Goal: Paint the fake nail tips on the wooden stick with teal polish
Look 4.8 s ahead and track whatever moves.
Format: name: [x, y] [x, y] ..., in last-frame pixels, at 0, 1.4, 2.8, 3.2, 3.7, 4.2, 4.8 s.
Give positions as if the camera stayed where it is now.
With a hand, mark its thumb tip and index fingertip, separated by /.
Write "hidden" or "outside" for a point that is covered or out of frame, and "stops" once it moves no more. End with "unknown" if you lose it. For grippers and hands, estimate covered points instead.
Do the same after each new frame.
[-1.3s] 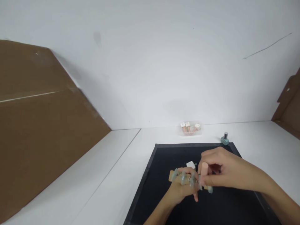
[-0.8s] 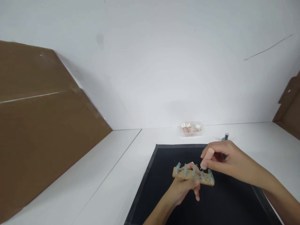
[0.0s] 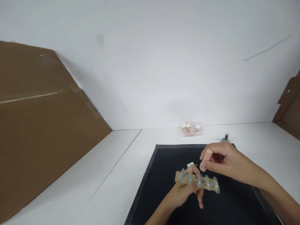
pink-capped nail polish brush: [206, 160] [203, 174] [205, 160] [204, 163] [200, 170] [201, 169] [205, 159]
left hand: [201, 182]/[198, 180] [200, 182]/[198, 180] [200, 187]/[197, 182] [201, 188]/[198, 182] [202, 187]/[203, 179] [201, 188]/[201, 180] [198, 189]/[196, 183]
right hand: [199, 165]/[205, 173] [199, 179]/[204, 185] [198, 166]/[202, 174] [197, 168]/[201, 175] [196, 173]/[201, 180] [196, 173]/[202, 180] [197, 165]/[203, 173]

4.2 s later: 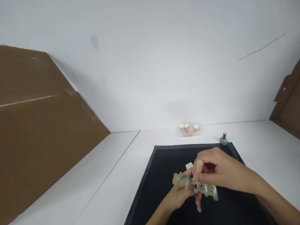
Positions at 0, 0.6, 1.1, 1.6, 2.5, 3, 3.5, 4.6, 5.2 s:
wooden stick with fake nail tips: [195, 186] [193, 187] [192, 186] [185, 179] [170, 183] [177, 179] [179, 178] [181, 180] [181, 180]
pink-capped nail polish brush: [198, 171] [202, 162] [201, 169] [203, 145] [193, 162] [199, 170] [199, 163] stops
left hand: [199, 190]/[199, 182] [197, 191]/[195, 184] [198, 188]/[194, 184] [190, 185]/[188, 174] [187, 184]/[183, 176] [195, 184]/[193, 178] [197, 183]/[194, 180] [199, 187]/[196, 184] [198, 188]/[196, 184]
right hand: [193, 176]/[199, 183] [195, 168]/[200, 175] [195, 171]/[200, 179] [198, 149]/[194, 148] [185, 169]/[184, 162] [192, 176]/[198, 183] [193, 170]/[199, 177] stops

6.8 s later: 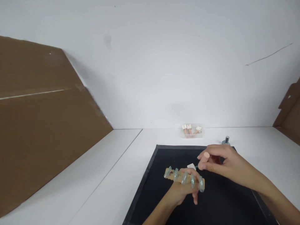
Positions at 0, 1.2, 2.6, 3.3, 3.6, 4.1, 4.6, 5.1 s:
pink-capped nail polish brush: [204, 161] [203, 165] [201, 166] [204, 156] [202, 168] stops
left hand: [201, 188]/[199, 184] [199, 187]/[197, 181] [192, 180]/[191, 177] [196, 185]/[194, 180] [201, 186]/[198, 182] [206, 181]/[199, 180] stops
right hand: [199, 165]/[203, 173] [197, 166]/[202, 175] [195, 169]/[198, 178] [198, 159]/[200, 167] [197, 170]/[208, 178] [199, 171]/[216, 173] [199, 170]/[214, 172] [198, 170]/[213, 174]

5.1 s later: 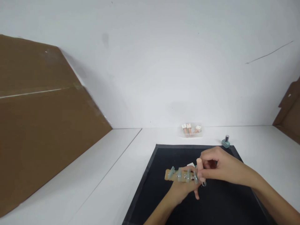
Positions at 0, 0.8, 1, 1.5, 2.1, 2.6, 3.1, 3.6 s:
pink-capped nail polish brush: [200, 169] [201, 159] [200, 164] [201, 158] [201, 160] [202, 164] [201, 164] [202, 167]
right hand: [197, 171]/[212, 175] [197, 161]/[204, 169] [197, 167]/[207, 173] [197, 160]/[205, 168] [197, 162]/[203, 170] [198, 166]/[204, 175] [198, 166]/[206, 175] [197, 169]/[205, 177]

